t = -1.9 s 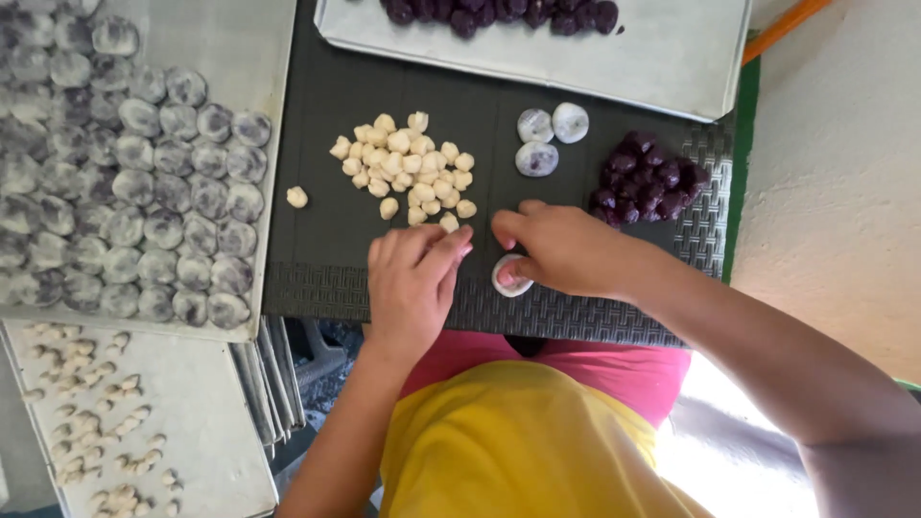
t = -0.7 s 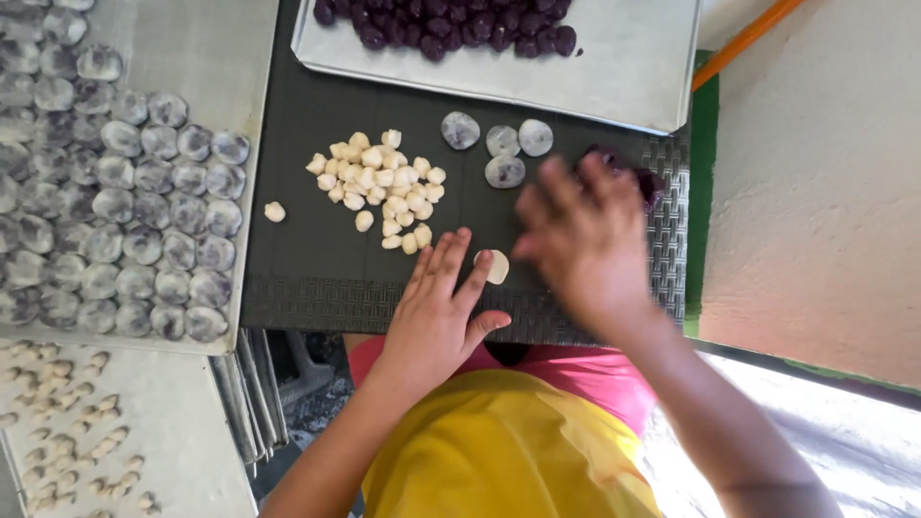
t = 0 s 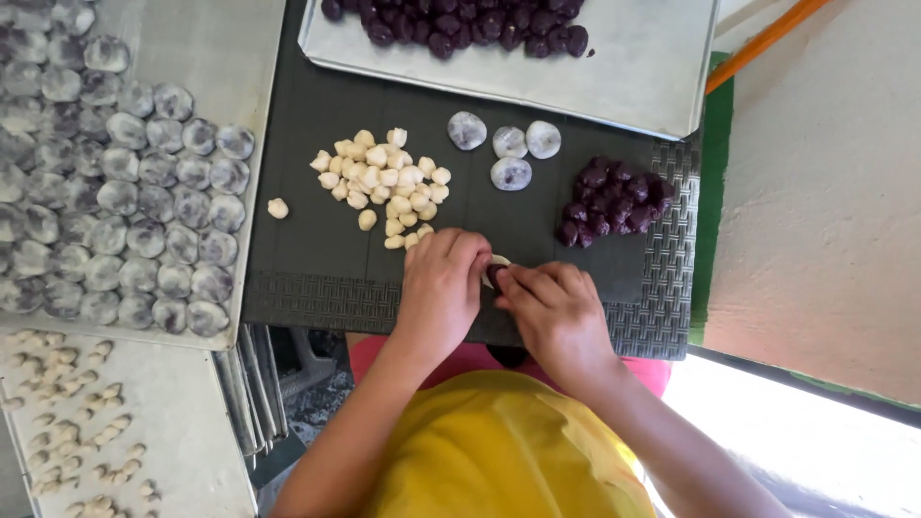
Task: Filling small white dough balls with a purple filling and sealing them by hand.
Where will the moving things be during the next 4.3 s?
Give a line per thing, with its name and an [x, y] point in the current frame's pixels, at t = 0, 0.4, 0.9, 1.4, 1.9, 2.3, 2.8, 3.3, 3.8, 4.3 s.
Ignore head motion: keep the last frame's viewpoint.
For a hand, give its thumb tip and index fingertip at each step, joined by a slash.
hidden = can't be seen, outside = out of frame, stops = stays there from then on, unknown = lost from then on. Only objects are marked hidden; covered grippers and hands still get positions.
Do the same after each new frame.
white dough ball: [498, 269] [499, 280] [501, 251] [498, 273] [500, 278] [498, 275] [477, 190] [474, 179] stops
white dough ball: [367, 219] [367, 219] [367, 219] [367, 219] [367, 219] [367, 219] [374, 227] [509, 267] stops
left hand: [491, 260]/[486, 256] [490, 287]/[491, 266] [507, 276]/[496, 243] [493, 276]/[490, 268] [501, 301]/[477, 284] [390, 234]/[379, 239] [383, 235]/[379, 219] [524, 330]/[509, 263] [515, 321]/[513, 274] [502, 263]/[499, 261]
right hand: [504, 291]/[498, 278] [497, 301]/[503, 267] [513, 265]/[505, 250] [501, 274]/[499, 254] [501, 289]/[500, 242] [490, 281]/[496, 245] [478, 232]/[478, 211] [505, 313]/[507, 274] [616, 219]/[619, 201] [518, 293]/[510, 283]

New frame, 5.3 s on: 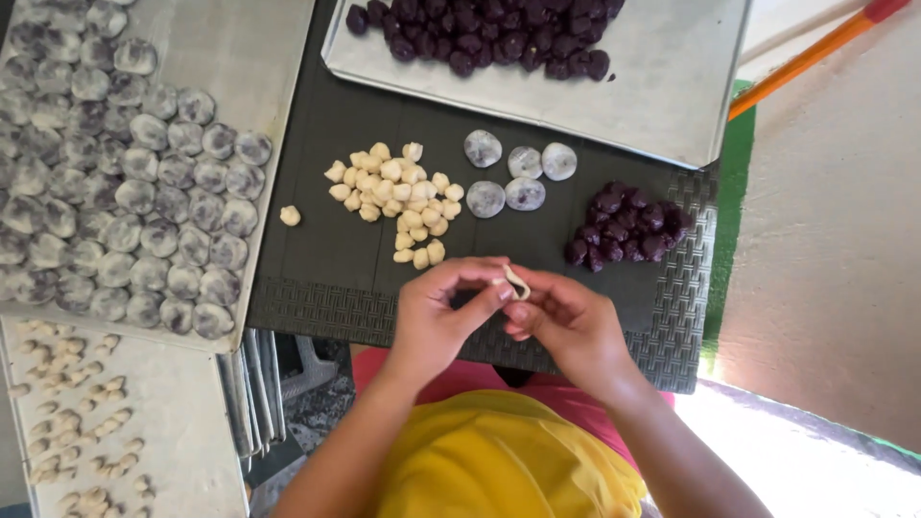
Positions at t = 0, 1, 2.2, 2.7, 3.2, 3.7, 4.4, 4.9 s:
white dough ball: [517, 283] [510, 301] [511, 301] [496, 156] stops
white dough ball: [289, 216] [289, 216] [296, 217] [498, 279] [511, 290] [518, 291] [509, 303] [520, 279]
left hand: [512, 295]/[506, 275] [493, 297]/[479, 285] [298, 220]/[289, 209] [478, 290]/[487, 259] [526, 354]/[519, 281] [518, 289]/[515, 279] [506, 306]/[509, 287] [537, 307]/[523, 268]
right hand: [517, 298]/[515, 283] [505, 291]/[512, 258] [515, 300]/[510, 277] [499, 288]/[497, 273] [518, 312]/[530, 274] [574, 285]/[576, 272] [511, 306]/[515, 294] [528, 284]/[527, 272]

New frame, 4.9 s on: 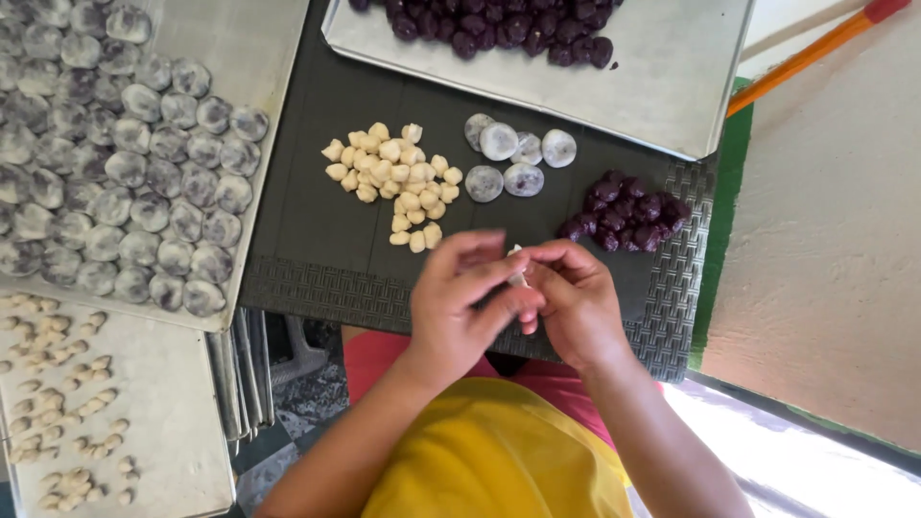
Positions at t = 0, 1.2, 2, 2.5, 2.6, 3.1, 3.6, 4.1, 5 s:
white dough ball: [518, 266] [501, 289] [504, 290] [505, 156] stops
white dough ball: [417, 242] [417, 242] [416, 242] [497, 280] [510, 271] [514, 279] [511, 286] [511, 289] [504, 284]
left hand: [535, 293]/[522, 252] [481, 296]/[470, 274] [431, 257]/[422, 239] [488, 291]/[487, 259] [497, 299]/[499, 252] [520, 352]/[517, 278] [511, 274]/[505, 272] [504, 292]/[510, 269] [499, 298]/[503, 293]
right hand: [525, 271]/[525, 260] [495, 292]/[508, 250] [493, 299]/[498, 271] [499, 288]/[502, 270] [506, 288]/[507, 275] [551, 270]/[537, 238] [515, 288]/[527, 268] [508, 292]/[511, 278] [520, 284]/[513, 276]

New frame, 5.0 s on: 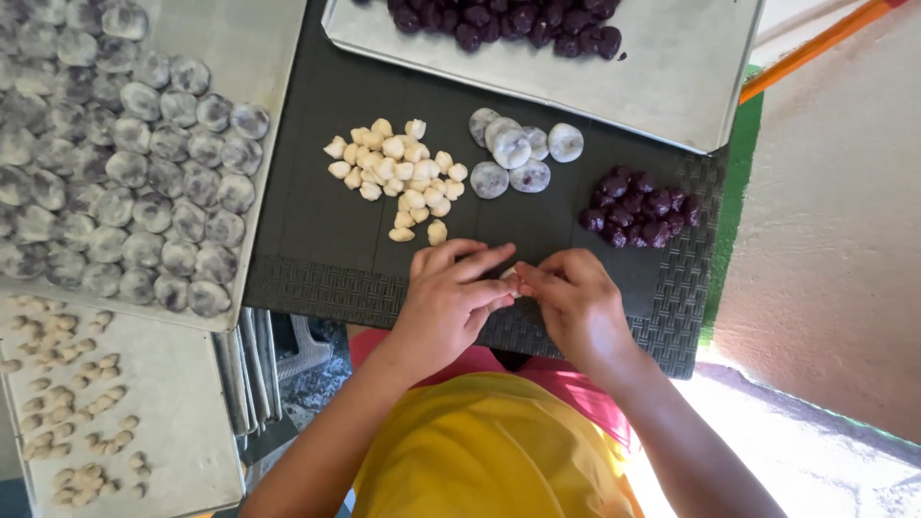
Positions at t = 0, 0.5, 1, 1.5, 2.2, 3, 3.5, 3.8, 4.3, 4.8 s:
white dough ball: [512, 279] [514, 286] [516, 299] [521, 303] [514, 302] [548, 158] stops
white dough ball: [437, 232] [437, 232] [437, 232] [437, 232] [441, 227] [516, 271] [521, 269] [518, 268] [523, 275] [518, 262]
purple filling ball: hidden hidden hidden hidden hidden hidden hidden [517, 281] [525, 284] [522, 262]
left hand: [508, 294]/[512, 288] [510, 306]/[495, 276] [514, 315]/[505, 277] [505, 292]/[517, 269] [450, 237]/[440, 232] [524, 335]/[513, 264] [522, 302]/[520, 256] [512, 268]/[513, 263] [509, 283]/[510, 259] [521, 269]/[518, 246]
right hand: [528, 280]/[522, 271] [511, 297]/[518, 250] [507, 307]/[510, 240] [512, 300]/[519, 257] [518, 310]/[516, 288] [519, 315]/[527, 270] [647, 248]/[666, 220] [523, 299]/[519, 291] [519, 291]/[526, 254] [522, 279]/[518, 251]

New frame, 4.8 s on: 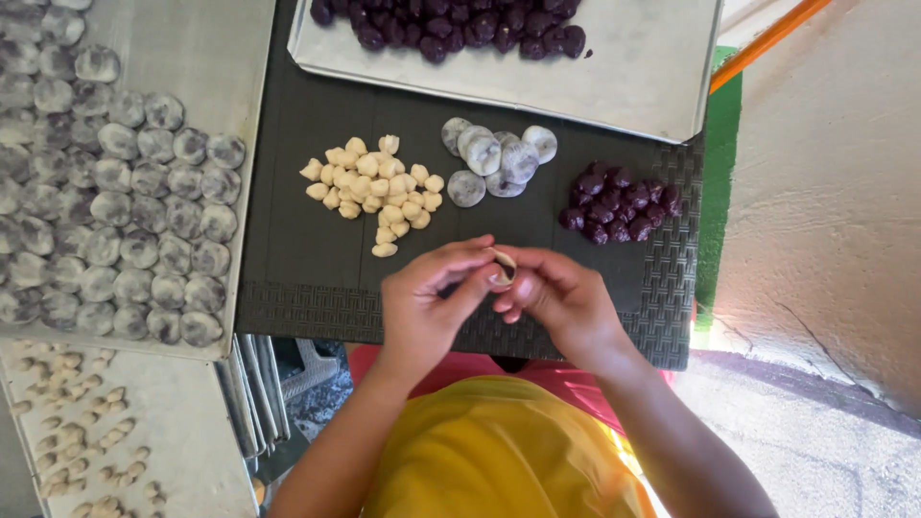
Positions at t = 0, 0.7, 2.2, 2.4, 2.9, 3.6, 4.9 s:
white dough ball: [502, 268] [501, 279] [498, 148] stops
white dough ball: [384, 250] [384, 250] [503, 266] [510, 280] [512, 279] [510, 289] [497, 282]
left hand: [503, 276]/[497, 255] [501, 300]/[475, 245] [499, 298]/[503, 251] [518, 338]/[505, 269] [524, 357]/[518, 283] [512, 288]/[507, 279] [495, 290]/[489, 281]
right hand: [508, 285]/[502, 257] [498, 285]/[510, 250] [502, 275]/[502, 259] [509, 329]/[509, 282] [588, 201]/[580, 183] [517, 291]/[520, 260] [500, 290]/[503, 270]

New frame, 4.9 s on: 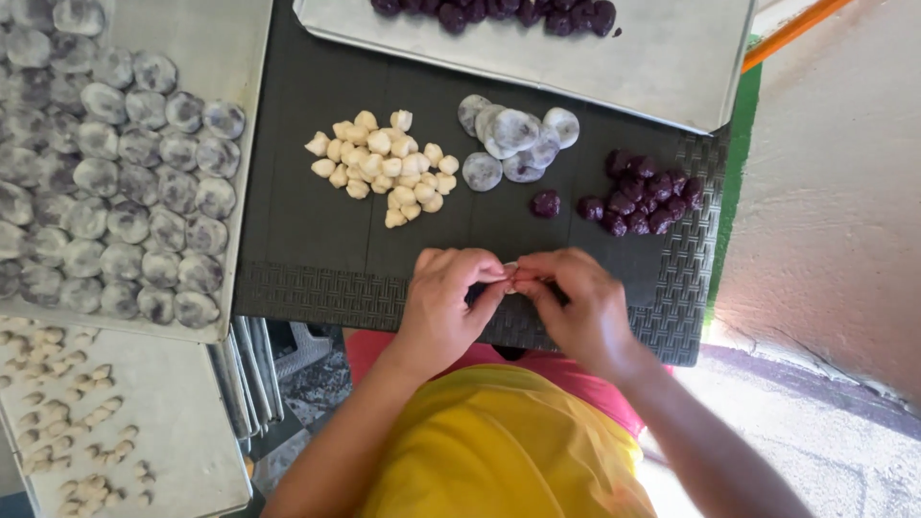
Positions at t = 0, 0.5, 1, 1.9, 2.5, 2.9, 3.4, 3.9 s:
white dough ball: [509, 275] [513, 283] [510, 290] [496, 161] stops
white dough ball: [394, 217] [394, 217] [385, 236] [508, 284] [510, 287] [508, 283] [513, 287] [514, 278]
purple filling ball: [545, 203] [545, 203] [545, 203] [545, 203] [518, 262] [508, 286] [515, 296] [515, 280]
left hand: [506, 283]/[502, 274] [506, 308]/[496, 278] [388, 241]/[387, 223] [517, 348]/[509, 271] [510, 282]/[504, 275] [504, 282]/[502, 278] [501, 299]/[502, 272] [505, 286]/[509, 275]
right hand: [512, 283]/[516, 264] [513, 287]/[522, 249] [503, 295]/[510, 264] [515, 335]/[512, 284] [526, 268]/[517, 248] [513, 301]/[518, 274] [513, 308]/[519, 275] [519, 296]/[511, 268]

